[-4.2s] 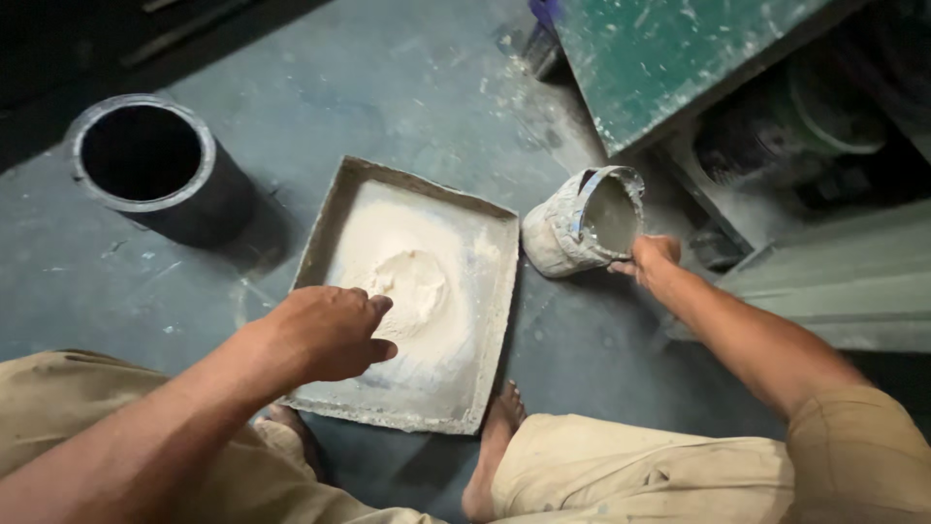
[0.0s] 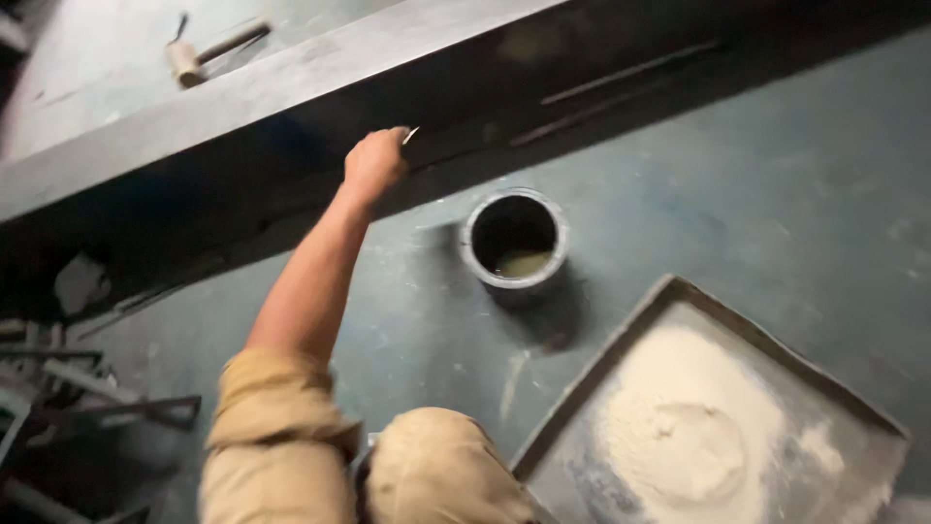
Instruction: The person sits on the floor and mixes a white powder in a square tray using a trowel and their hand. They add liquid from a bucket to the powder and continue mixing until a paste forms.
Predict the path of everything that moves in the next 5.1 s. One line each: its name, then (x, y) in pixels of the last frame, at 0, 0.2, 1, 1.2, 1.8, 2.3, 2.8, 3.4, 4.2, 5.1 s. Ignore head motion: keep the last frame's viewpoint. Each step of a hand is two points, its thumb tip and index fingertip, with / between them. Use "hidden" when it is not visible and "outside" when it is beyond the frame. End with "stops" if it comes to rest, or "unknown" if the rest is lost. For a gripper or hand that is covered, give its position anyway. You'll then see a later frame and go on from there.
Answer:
small flat metal scraper: (410, 135) (519, 158) (679, 453) (677, 451) (672, 420) (699, 445) (663, 446) (664, 432) (740, 359) (823, 390)
left hand: (395, 145)/(397, 111) (492, 164)/(500, 149) (677, 442)/(679, 449) (672, 441)/(669, 453) (680, 433)/(664, 433) (693, 436)/(682, 434) (677, 438)/(670, 432) (648, 413)/(647, 423) (732, 382)/(763, 367) (762, 378)/(794, 372)

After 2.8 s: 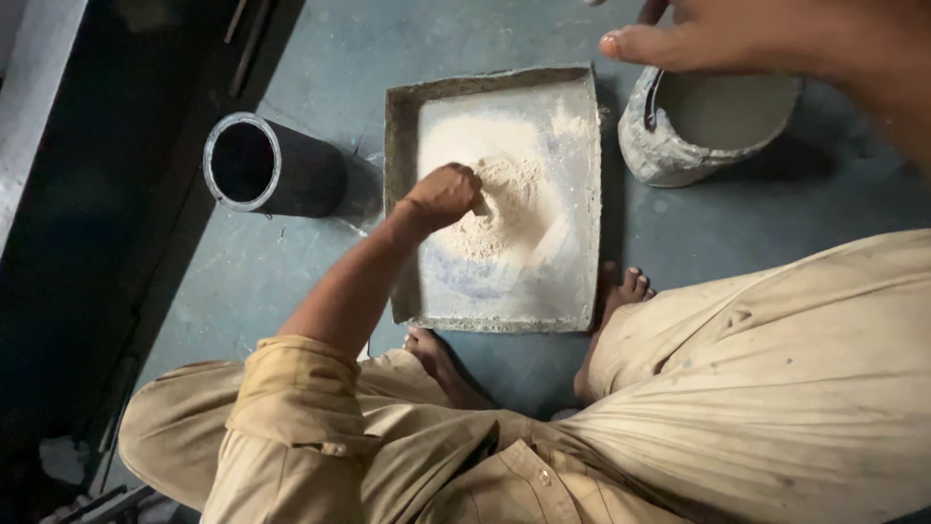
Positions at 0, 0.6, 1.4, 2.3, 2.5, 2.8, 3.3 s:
small flat metal scraper: (480, 205) (470, 195) (366, 99) (405, 71) (392, 85) (385, 89) (417, 135)
left hand: (483, 191)/(477, 192) (447, 192)/(457, 200) (372, 119)/(387, 91) (376, 99)/(391, 76) (373, 114)/(377, 89) (365, 107)/(367, 89) (401, 146)/(400, 141)
right hand: (625, 52)/(672, 32) (706, 63)/(724, 60) (728, 49)/(705, 57) (518, 120)/(515, 125) (479, 148)/(475, 154) (480, 146)/(474, 153) (445, 102)/(431, 128)

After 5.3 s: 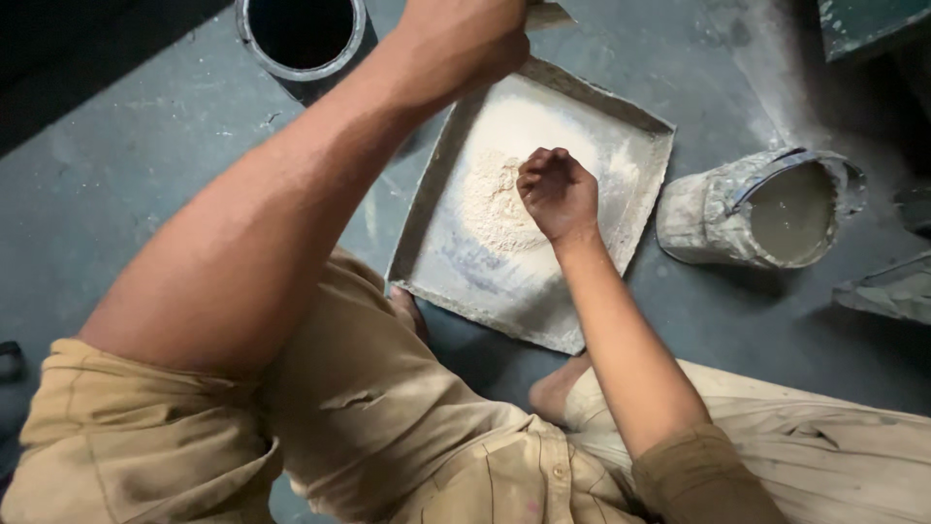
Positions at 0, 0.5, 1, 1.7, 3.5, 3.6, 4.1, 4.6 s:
small flat metal scraper: (545, 15) hidden hidden (528, 1) outside outside (535, 47) (548, 90)
right hand: (565, 153)/(565, 156) (548, 149)/(544, 156) (851, 161)/(823, 154) (833, 171)/(839, 167) (541, 122)/(523, 120) (539, 130)/(528, 121) (551, 111)/(567, 39) (547, 95)/(539, 85)

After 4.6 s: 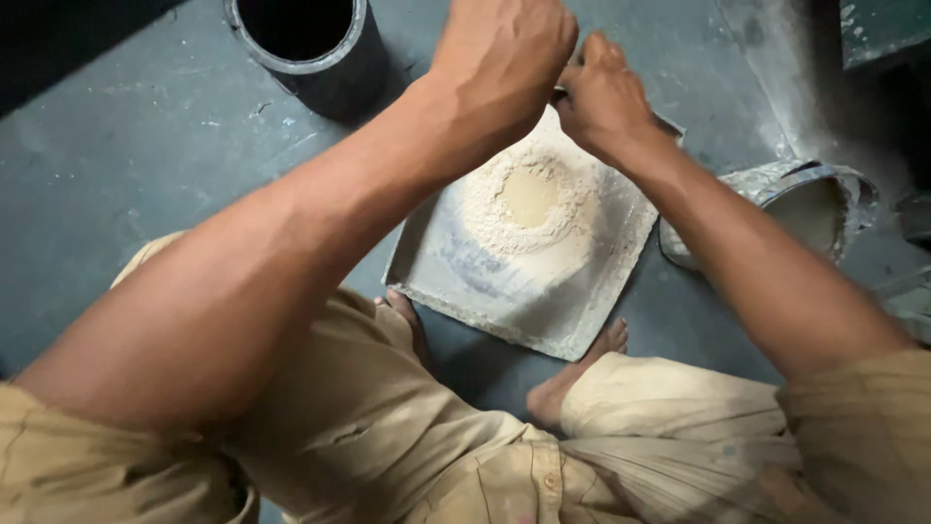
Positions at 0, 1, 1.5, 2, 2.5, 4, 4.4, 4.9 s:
small flat metal scraper: (559, 95) (586, 126) (591, 177) (527, 190) (544, 170) (499, 209) (546, 202) (536, 191)
left hand: (534, 74)/(531, 62) (531, 83)/(524, 71) (531, 71)/(534, 59) (521, 67)/(531, 53) (523, 72)/(530, 60) (518, 91)/(492, 65) stops
right hand: (557, 99)/(549, 88) (596, 139)/(590, 135) (592, 193)/(590, 189) (543, 202)/(533, 194) (552, 192)/(549, 190) (504, 214)/(506, 214) (549, 222)/(544, 219) (522, 212)/(520, 215)

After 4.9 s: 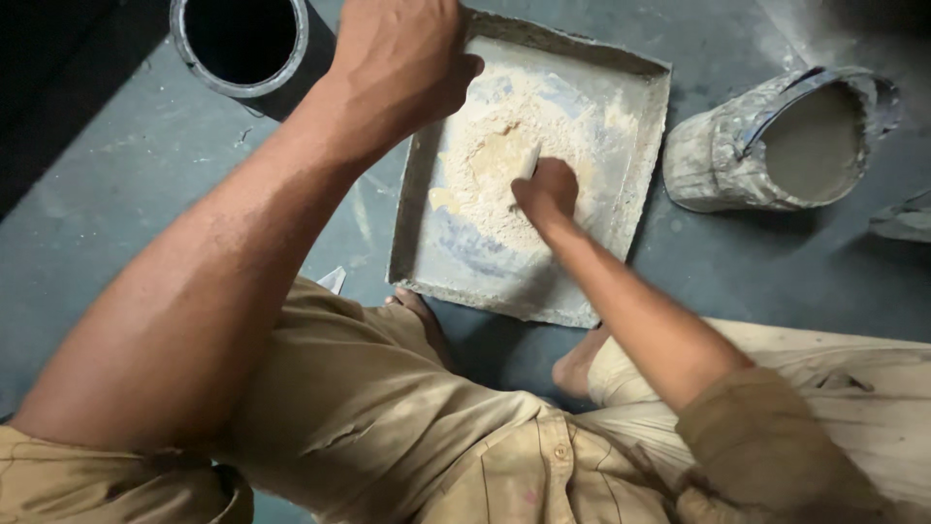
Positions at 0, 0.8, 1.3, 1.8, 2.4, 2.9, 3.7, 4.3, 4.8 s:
small flat metal scraper: (529, 162) (500, 164) (511, 164) (508, 151) (494, 165) (538, 140) (524, 184) (496, 176) (545, 166)
left hand: (476, 65)/(444, 39) (482, 69)/(447, 46) (468, 66)/(441, 44) (463, 73)/(438, 52) (474, 68)/(445, 50) (482, 59)/(449, 42) (476, 62)/(440, 46) (481, 62)/(447, 41) (491, 47)/(456, 21)
right hand: (519, 186)/(518, 189) (517, 174)/(512, 177) (520, 169)/(514, 169) (520, 166)/(514, 164) (501, 162)/(504, 167) (548, 162)/(537, 151) (522, 178)/(522, 189) (504, 180)/(504, 176) (536, 180)/(540, 179)

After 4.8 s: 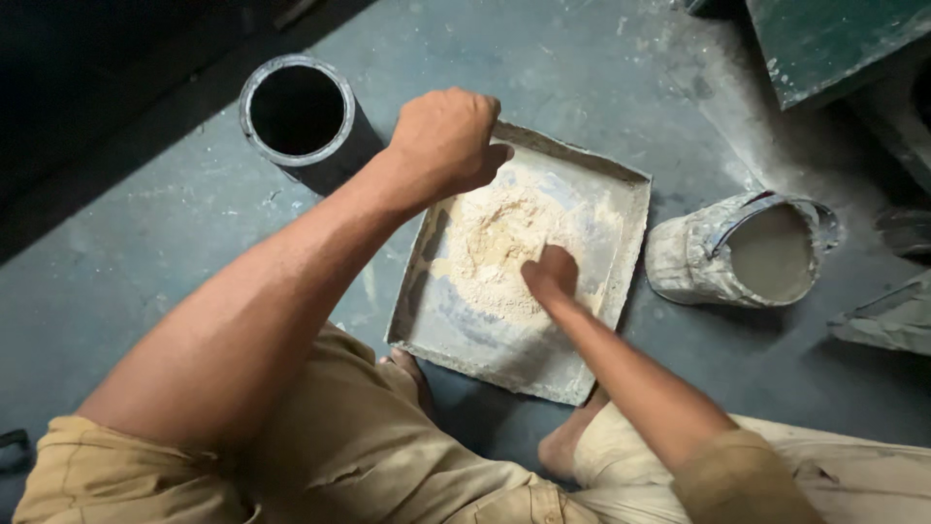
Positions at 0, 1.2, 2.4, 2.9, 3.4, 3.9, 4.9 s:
small flat metal scraper: (541, 252) (508, 239) (503, 247) (517, 274) (523, 250) (529, 224) (530, 192)
left hand: (506, 154)/(479, 132) (493, 169)/(460, 154) (492, 173)/(458, 156) (488, 178)/(461, 167) (505, 257)/(490, 251) (504, 214)/(487, 220) (496, 198)/(488, 199)
right hand: (532, 263)/(535, 264) (524, 255)/(520, 253) (510, 250)/(521, 253) (514, 286)/(528, 284) (546, 249)/(534, 250) (804, 213)/(785, 210) (726, 177)/(732, 182)

